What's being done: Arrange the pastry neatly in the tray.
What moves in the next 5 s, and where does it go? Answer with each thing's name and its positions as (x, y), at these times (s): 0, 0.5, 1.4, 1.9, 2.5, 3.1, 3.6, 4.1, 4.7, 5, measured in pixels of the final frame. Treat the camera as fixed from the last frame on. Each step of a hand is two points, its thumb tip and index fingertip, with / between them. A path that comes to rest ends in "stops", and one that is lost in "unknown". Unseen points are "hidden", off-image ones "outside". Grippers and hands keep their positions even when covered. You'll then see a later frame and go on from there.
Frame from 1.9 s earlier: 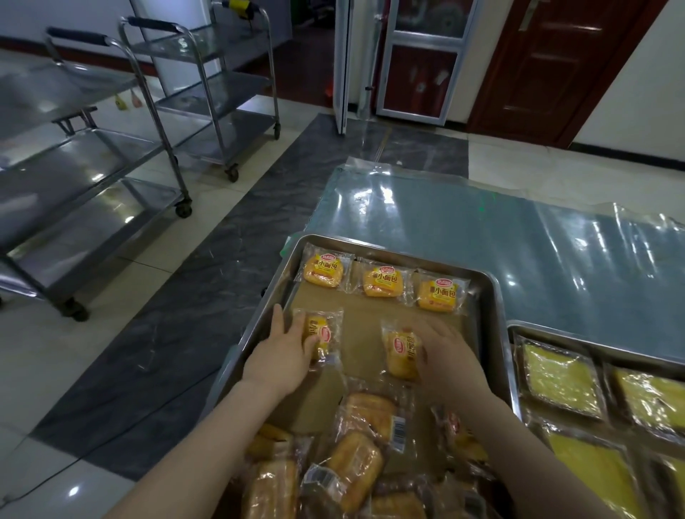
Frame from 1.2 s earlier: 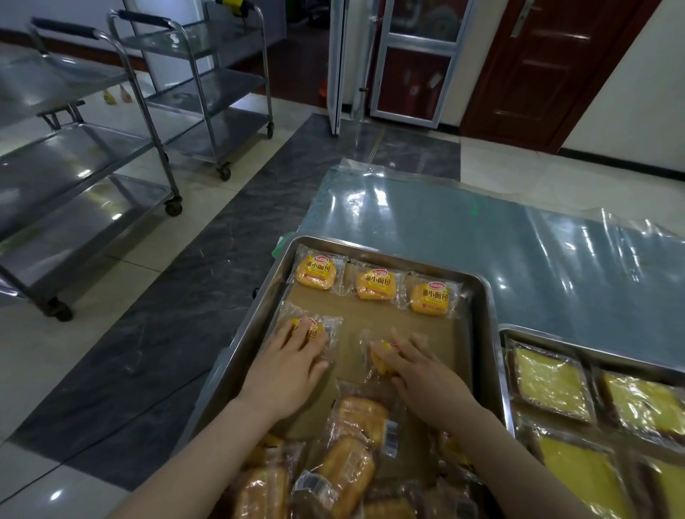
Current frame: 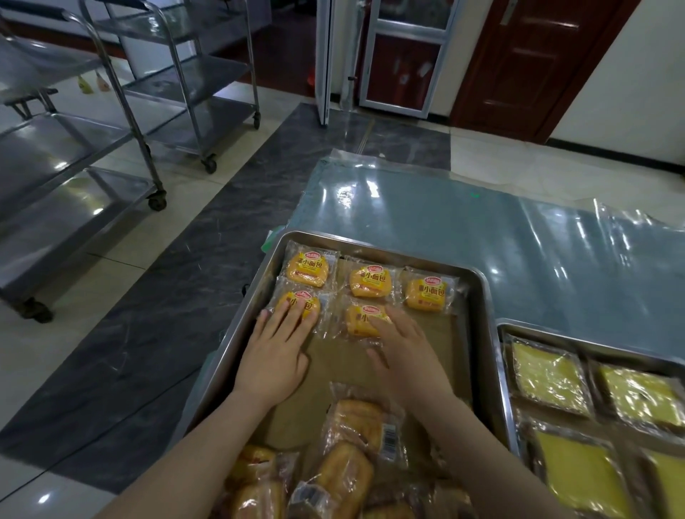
wrapped yellow bun: (454, 434) (447, 426) (433, 374) (436, 336) (442, 339) stops
wrapped yellow bun: (360, 424) (360, 424) (360, 424) (360, 424) (359, 424) (414, 397) (437, 392) (441, 384) stops
wrapped yellow bun: (340, 478) (340, 478) (340, 478) (340, 478) (340, 478) (328, 419) (318, 390) (351, 386) (347, 384) (357, 381)
left hand: (303, 348)/(314, 306) (307, 344)/(314, 304) (305, 345)/(315, 303) (306, 343)/(316, 302) (314, 376)/(316, 374) (308, 395)/(311, 418) (301, 405)/(297, 381) (349, 426)/(366, 389) (324, 421)/(313, 400) (380, 412)/(377, 363)
right hand: (367, 345)/(366, 312) (420, 426)/(438, 387) (404, 378)/(425, 334) (412, 351)/(418, 313) (366, 415)/(366, 380) (438, 430)/(428, 419) (439, 404)/(433, 360) (409, 428)/(412, 371) (409, 425)/(415, 370) (410, 428)/(419, 374)

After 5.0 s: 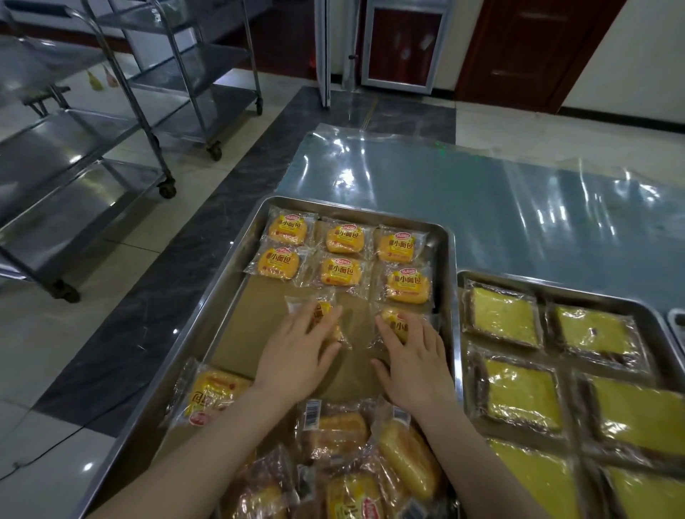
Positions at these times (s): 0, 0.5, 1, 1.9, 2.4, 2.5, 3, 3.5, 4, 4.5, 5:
wrapped yellow bun: (212, 396) (212, 396) (212, 396) (202, 396) (195, 353) (193, 352) (218, 382) (232, 345) (248, 305) (255, 307) (250, 310)
wrapped yellow bun: (232, 429) (232, 429) (232, 429) (232, 429) (232, 429) (232, 429) (232, 429) (232, 429) (232, 429) (232, 429) (217, 423)
left hand: (340, 341)/(339, 301) (312, 343)/(326, 304) (348, 346)/(352, 303) (198, 438)/(212, 383) (182, 400)/(155, 345) (177, 382)/(153, 345) (195, 346)/(214, 359) (198, 326)/(220, 329) (232, 304)/(234, 296) (256, 324)/(228, 283) (204, 407)/(204, 375)
right hand: (372, 357)/(381, 313) (371, 353)/(379, 312) (372, 349)/(383, 306) (227, 382)/(251, 377) (228, 344)/(235, 337) (226, 348)/(234, 338) (233, 341)/(235, 335) (277, 352)/(281, 349) (299, 320)/(303, 296) (292, 343)/(313, 290) (240, 401)/(254, 363)

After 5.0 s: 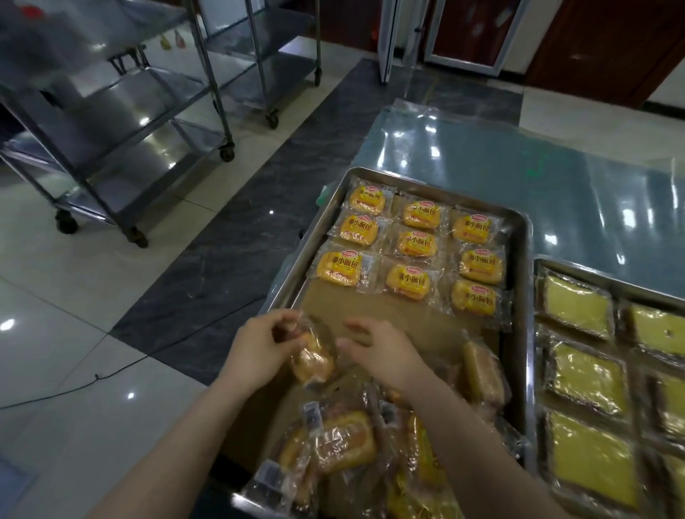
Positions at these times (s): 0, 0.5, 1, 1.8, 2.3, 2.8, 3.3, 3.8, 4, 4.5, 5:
wrapped yellow bun: (311, 356) (312, 341) (315, 354) (334, 314) (332, 298) stops
wrapped yellow bun: (407, 382) (407, 382) (407, 382) (407, 382) (407, 382) (399, 384) (399, 356) (400, 341) (398, 330) (385, 324) (387, 319)
wrapped yellow bun: (344, 441) (344, 441) (344, 441) (344, 441) (344, 441) (342, 442) (303, 389) (283, 378) (279, 372) (279, 362) (288, 351)
left hand: (305, 341)/(309, 314) (358, 405)/(325, 305) (290, 338)/(310, 332) (273, 345)/(280, 331) (336, 356)/(343, 308) (353, 415)/(350, 401) (286, 378)/(288, 380) (270, 371)/(271, 371) (267, 364)/(270, 361) (267, 355)/(269, 349) (277, 358)/(280, 353)
right hand: (335, 341)/(343, 313) (307, 365)/(311, 366) (338, 334)/(337, 328) (334, 316)/(348, 289) (381, 319)/(376, 296) (396, 412)/(404, 347) (418, 354)/(406, 359) (411, 348)/(416, 309) (407, 343)/(445, 324) (370, 334)/(375, 301) (356, 327)/(374, 296)

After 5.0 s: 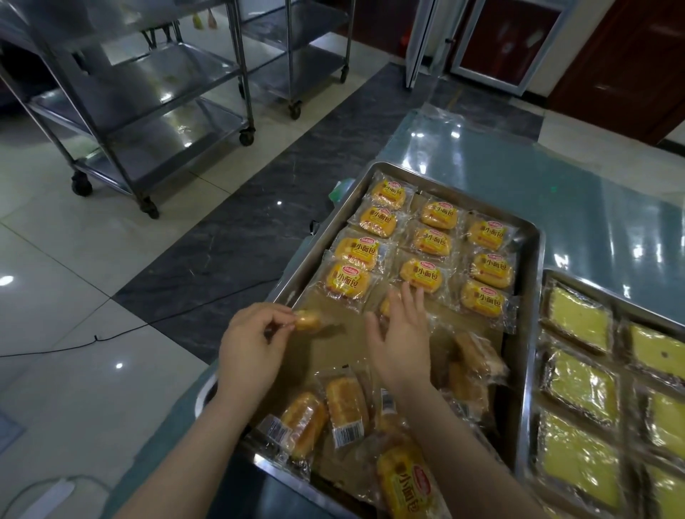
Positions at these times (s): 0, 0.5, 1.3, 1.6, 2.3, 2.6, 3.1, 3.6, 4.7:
wrapped yellow bun: (306, 321) (310, 340) (318, 343) (318, 337) (323, 336) (322, 337) (314, 337) stops
wrapped yellow bun: (481, 355) (481, 355) (474, 358) (474, 359) (474, 341) (478, 327) (433, 367) (491, 323) (473, 342)
left hand: (294, 326)/(300, 321) (308, 374)/(317, 335) (311, 345)/(311, 351) (333, 364)/(335, 326) (342, 358)/(337, 319) (341, 359)/(336, 319) (421, 342)/(421, 337) (396, 361)/(401, 341) (367, 431)/(386, 383)
right hand: (371, 309)/(389, 282) (408, 350)/(402, 332) (461, 370)/(469, 362) (462, 368)/(495, 342) (496, 338)/(477, 342) (493, 334)/(497, 327) (455, 357)/(462, 343) (506, 331)/(508, 323) (443, 404)/(460, 374)

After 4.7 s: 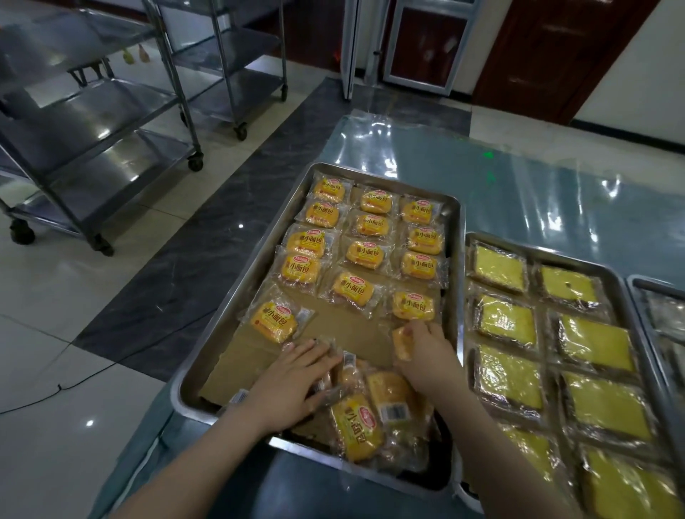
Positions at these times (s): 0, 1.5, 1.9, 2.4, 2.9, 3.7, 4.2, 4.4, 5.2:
wrapped yellow bun: (274, 320) (274, 320) (274, 320) (274, 320) (274, 320) (274, 320) (274, 320) (274, 320) (287, 306)
wrapped yellow bun: (391, 396) (391, 396) (386, 391) (338, 291) (349, 327) (353, 334) (368, 320) (357, 323) (344, 312)
left hand: (332, 389)/(342, 345) (356, 326)/(366, 320) (370, 362)/(363, 361) (323, 304)/(321, 302) (365, 368)/(363, 329) (358, 337)/(355, 316) (356, 311)/(350, 315) (327, 330)/(326, 325) (309, 310)/(310, 273)
right hand: (396, 356)/(406, 329) (402, 323)/(404, 315) (396, 343)/(408, 319) (413, 321)/(417, 297) (384, 359)/(391, 319) (401, 355)/(399, 331) (369, 324)/(384, 313) (367, 319)/(375, 307) (324, 309)/(338, 273)

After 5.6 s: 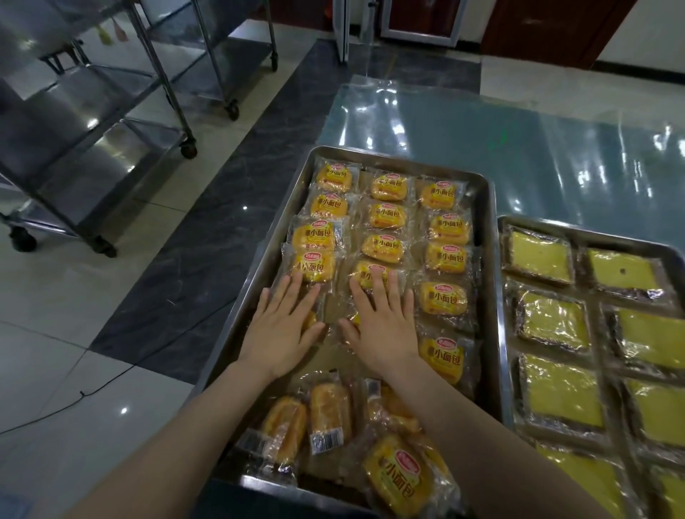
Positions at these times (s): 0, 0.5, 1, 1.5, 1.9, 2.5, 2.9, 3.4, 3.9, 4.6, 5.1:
wrapped yellow bun: (366, 320) (370, 336) stops
wrapped yellow bun: (283, 430) (281, 439) (252, 393) (270, 397) (272, 404) (288, 423) (296, 421) (299, 450) (293, 442) (289, 418) (281, 381)
wrapped yellow bun: (330, 414) (321, 416) (366, 375) (361, 375) (368, 388) (352, 382) (355, 381) (355, 382) (353, 383) (360, 377) (357, 379)
left hand: (322, 319)/(315, 279) (284, 420)/(267, 375) (245, 392)/(257, 365) (283, 405)/(289, 371) (269, 397)/(274, 360) (285, 394)/(278, 388) (318, 424)/(330, 372) (297, 405)/(294, 396) (284, 387)/(284, 370) (320, 413)/(309, 357) (314, 371)/(295, 323)
right hand: (341, 315)/(355, 275) (303, 452)/(307, 372) (371, 378)/(373, 356) (385, 370)/(382, 369) (389, 377)/(394, 353) (354, 398)/(352, 357) (361, 398)/(356, 357) (358, 399)/(358, 357) (356, 424)/(319, 397) (356, 417)/(343, 369) (350, 430)/(338, 376)

